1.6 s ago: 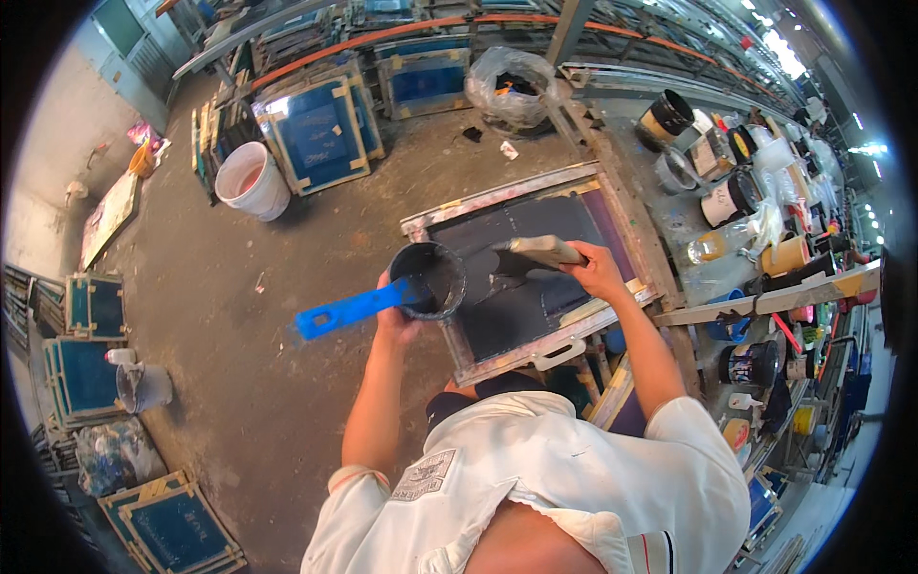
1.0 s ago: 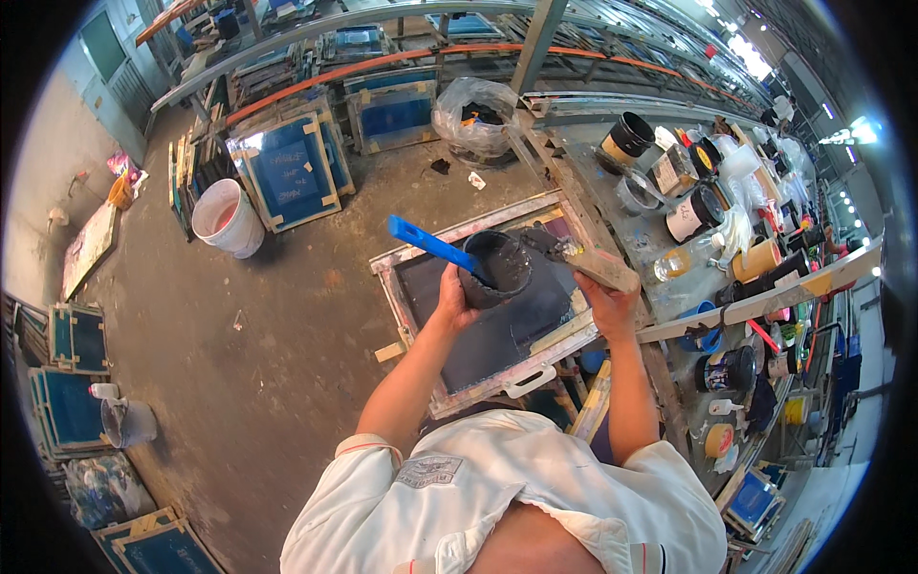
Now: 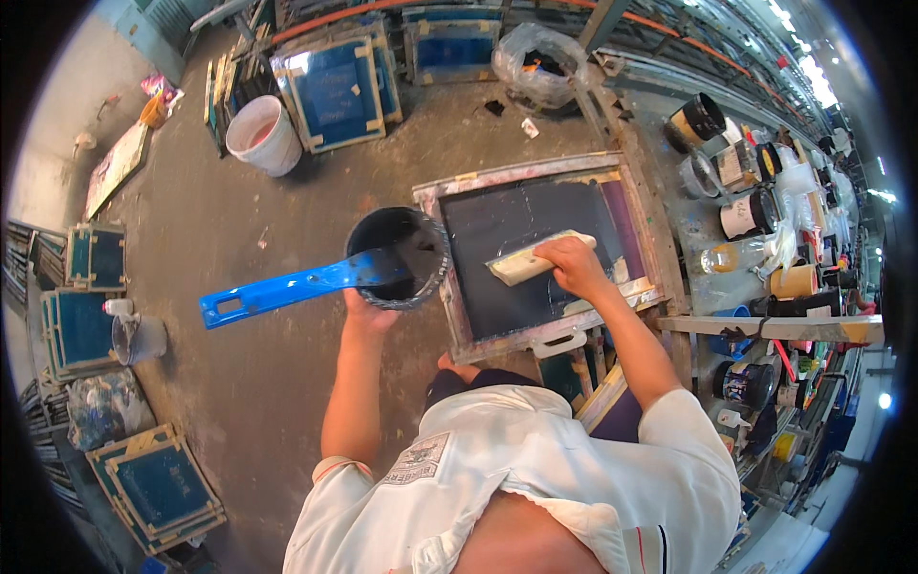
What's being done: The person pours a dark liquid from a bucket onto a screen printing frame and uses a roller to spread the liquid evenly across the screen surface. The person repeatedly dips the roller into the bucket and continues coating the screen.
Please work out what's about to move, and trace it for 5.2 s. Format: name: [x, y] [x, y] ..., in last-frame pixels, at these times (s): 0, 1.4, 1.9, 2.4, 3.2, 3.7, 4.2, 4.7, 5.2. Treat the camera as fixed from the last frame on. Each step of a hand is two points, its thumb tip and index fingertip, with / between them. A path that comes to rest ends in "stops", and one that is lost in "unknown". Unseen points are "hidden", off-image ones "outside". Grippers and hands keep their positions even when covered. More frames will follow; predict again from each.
black ink pot with blue spatula: [397, 258] [532, 242] [515, 245] [499, 264] [409, 296] [361, 329] [410, 309] [506, 258] [520, 245]
wooden-handled squeegee: [539, 257] [634, 270] [594, 264] [621, 263] [528, 243] [502, 228] [530, 273] [631, 253] [593, 281]
left hand: [350, 258]/[387, 236] [497, 220]/[532, 222] [478, 224]/[516, 222] [460, 245]/[504, 242] [365, 287]/[402, 269] [324, 334]/[363, 303] [370, 299]/[402, 283] [472, 238]/[504, 239] [486, 223]/[523, 227]
right hand: [559, 265]/[540, 251] [619, 280]/[633, 259] [604, 276]/[610, 261] [600, 281]/[625, 254] [560, 249]/[544, 232] [515, 241]/[496, 228] [557, 278]/[545, 263] [624, 280]/[636, 256] [592, 293]/[606, 276]

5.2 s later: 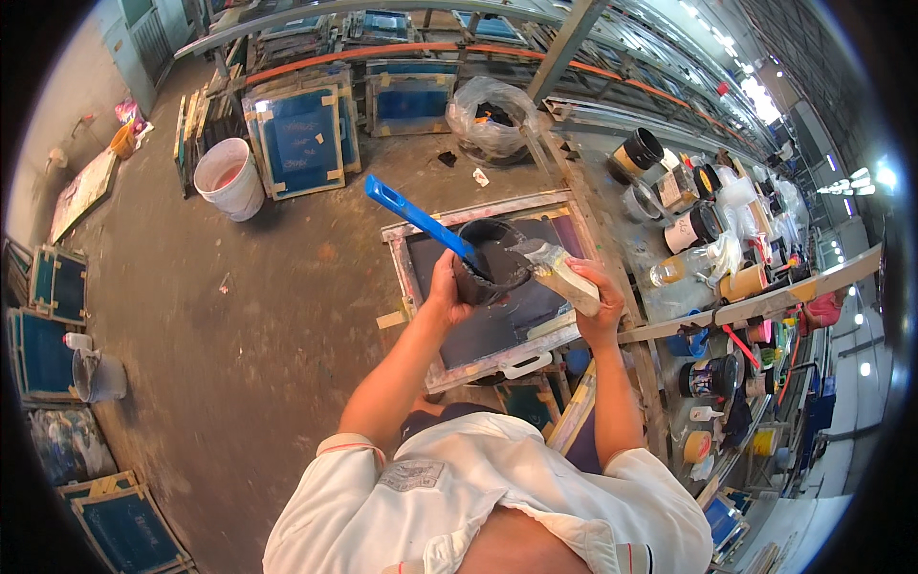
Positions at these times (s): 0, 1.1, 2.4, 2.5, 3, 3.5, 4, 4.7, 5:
black ink pot with blue spatula: [492, 260] [395, 314] [488, 259] [483, 258] [474, 265] [457, 279] [329, 343] [356, 349] [369, 349]
wooden-handled squeegee: [562, 277] [521, 312] [560, 270] [564, 265] [580, 268] [538, 252] [458, 226] [473, 288] [513, 299]
left hand: [460, 242]/[493, 244] [363, 313]/[390, 294] [453, 239]/[487, 241] [444, 237]/[481, 237] [439, 250]/[480, 249] [410, 264]/[452, 258] [299, 339]/[339, 316] [322, 347]/[352, 326] [330, 342]/[360, 322]
right hand: [562, 288]/[573, 270] [534, 313]/[518, 308] [567, 282]/[575, 265] [575, 274]/[580, 259] [559, 280]/[580, 258] [547, 261]/[545, 246] [466, 228]/[454, 224] [481, 288]/[470, 290] [524, 295]/[507, 297]

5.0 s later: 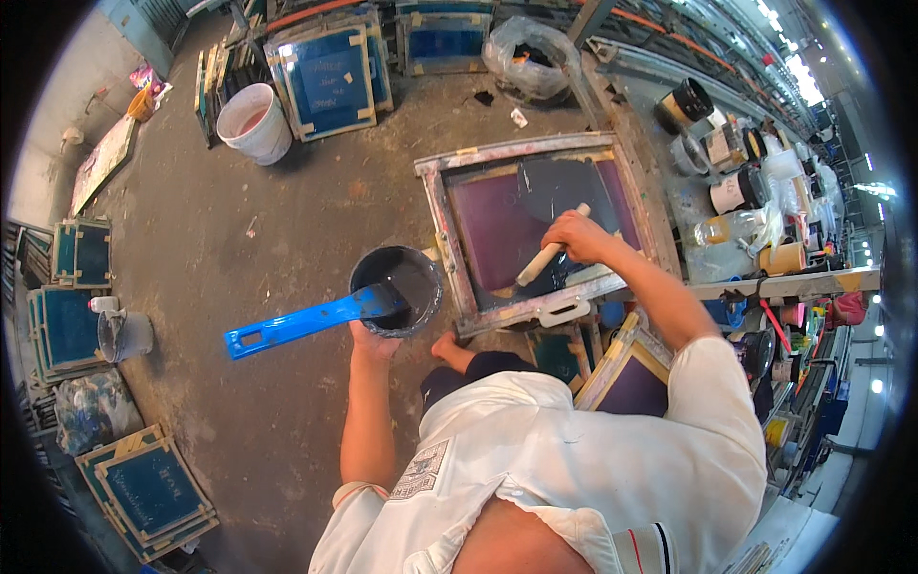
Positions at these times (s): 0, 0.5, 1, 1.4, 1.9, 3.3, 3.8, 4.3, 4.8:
black ink pot with blue spatula: [394, 291] [495, 210] [557, 180] [516, 163] [387, 151] [489, 120] [559, 118] [552, 99] [517, 72]
wooden-handled squeegee: [552, 245] [624, 200] [656, 207] [618, 187] [544, 134] [588, 184] [613, 121] [577, 99] [574, 207]
left hand: [353, 283]/[386, 262] [460, 187]/[488, 193] [527, 155]/[559, 167] [469, 131]/[507, 142] [367, 124]/[398, 133] [478, 93]/[497, 106] [562, 89]/[572, 120] [557, 66]/[563, 97] [520, 47]/[532, 67]
right hand: [564, 243]/[546, 243] [622, 215]/[626, 203] [643, 208]/[655, 192] [634, 196]/[631, 182] [554, 139]/[541, 132] [585, 196]/[593, 191] [598, 117]/[618, 118] [566, 107]/[591, 99] [560, 205]/[577, 218]

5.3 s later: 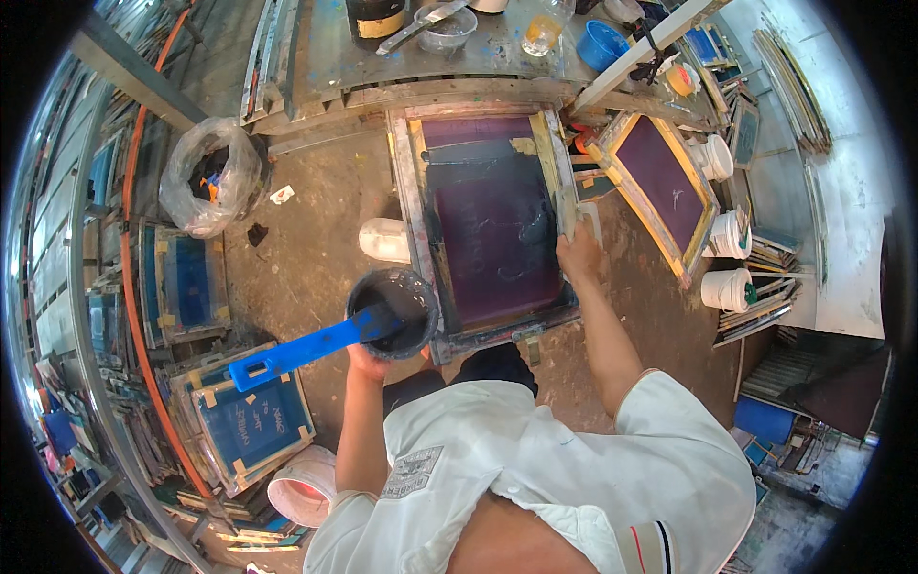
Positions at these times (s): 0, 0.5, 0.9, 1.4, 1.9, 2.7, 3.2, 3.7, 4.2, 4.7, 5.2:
black ink pot with blue spatula: [393, 313] [416, 312] [415, 292] [523, 254] [536, 267] [391, 332] [430, 311] [513, 276] [532, 272] [498, 282] [526, 273]
wooden-handled squeegee: [565, 215] [507, 217] [526, 250] [645, 268] [622, 294] [508, 264] [545, 288] [642, 281] [622, 300] [638, 259] [617, 297]
left hand: [350, 307]/[375, 292] [371, 301]/[395, 287] [373, 288]/[400, 273] [486, 238]/[517, 235] [487, 247]/[532, 242] [352, 332]/[375, 308] [387, 304]/[415, 284] [472, 260]/[501, 253] [484, 252]/[529, 246] [445, 266]/[496, 254] [468, 250]/[525, 245]
right hand: [565, 235]/[575, 222] [506, 243]/[518, 224] [528, 261]/[532, 241] [641, 290]/[650, 267] [635, 301]/[641, 286] [518, 266]/[501, 261] [564, 288]/[552, 280] [632, 299]/[638, 282] [627, 309]/[636, 294] [626, 281]/[638, 260] [609, 289]/[621, 278]

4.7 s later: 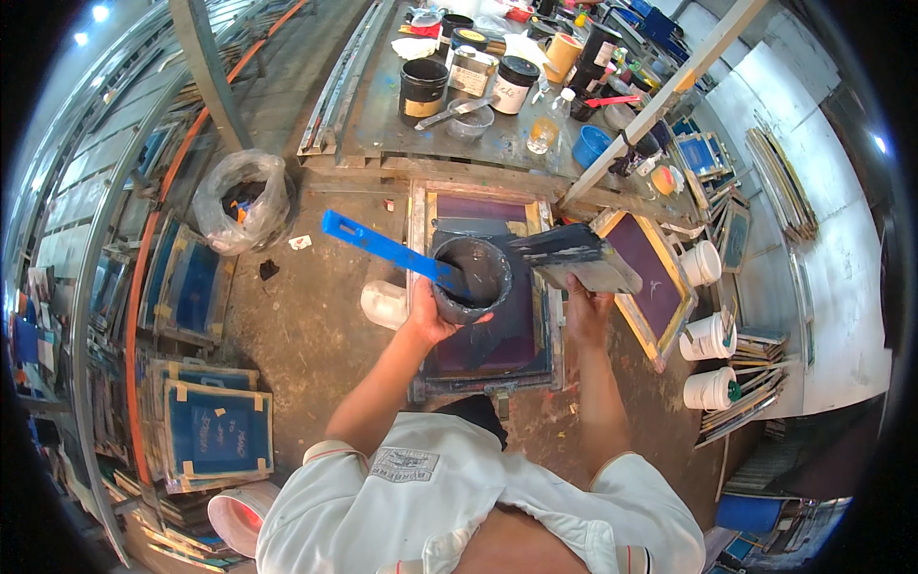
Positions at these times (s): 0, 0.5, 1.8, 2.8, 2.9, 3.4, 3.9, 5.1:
black ink pot with blue spatula: [470, 278] [492, 270] [390, 304] [495, 266] [495, 265] [477, 278] [556, 306] [543, 482]
wooden-handled squeegee: [579, 258] [563, 287] [466, 292] [579, 279] [572, 278] [576, 237] [609, 281] [497, 324]
left hand: [432, 256]/[472, 258] [450, 243]/[494, 252] [356, 293]/[382, 286] [461, 244]/[493, 251] [461, 241]/[494, 248] [428, 266]/[463, 260] [520, 311]/[548, 290] [534, 498]/[519, 468]
right hand: [571, 276]/[580, 261] [557, 282]/[564, 268] [476, 303]/[481, 295] [572, 281]/[577, 264] [571, 280]/[574, 264] [574, 252]/[578, 238] [604, 279]/[610, 268] [502, 320]/[496, 333]

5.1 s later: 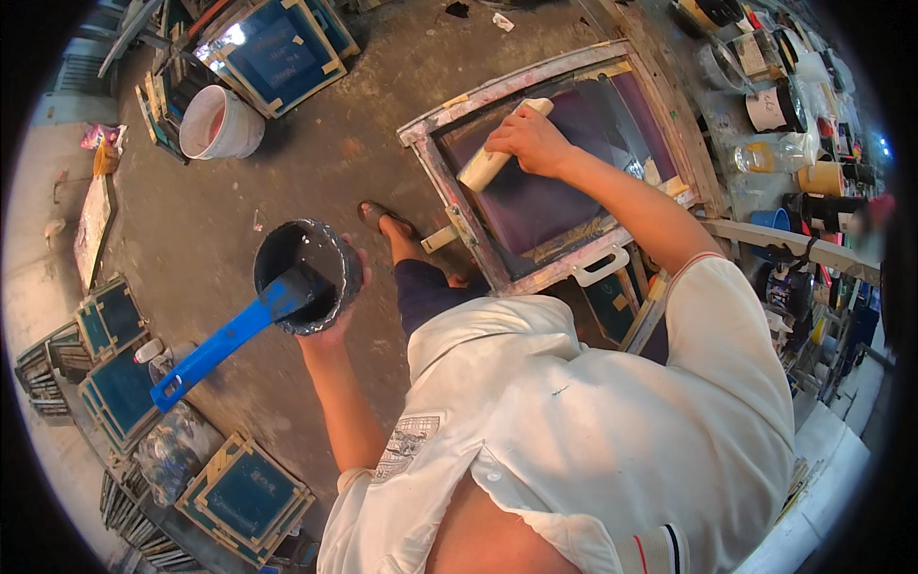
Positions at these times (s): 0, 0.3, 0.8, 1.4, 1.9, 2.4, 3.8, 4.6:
black ink pot with blue spatula: [306, 277] [300, 273] [296, 309] [293, 309] [347, 239] [492, 158] [501, 31] outside
wooden-handled squeegee: [503, 145] [518, 194] [509, 227] [550, 203] [597, 173] [631, 196] [638, 67] [619, 163]
left hand: [276, 271]/[315, 233] [269, 270]/[305, 227] [270, 312]/[301, 264] [268, 312]/[291, 266] [309, 236]/[344, 206] [455, 124]/[493, 129] outside/[522, 26] outside
right hand: [510, 149]/[492, 149] [529, 203]/[511, 205] [522, 241]/[518, 241] [562, 215]/[560, 217] [613, 178]/[589, 181] [620, 216]/[628, 203] [604, 72]/[641, 77] [597, 163]/[611, 180]

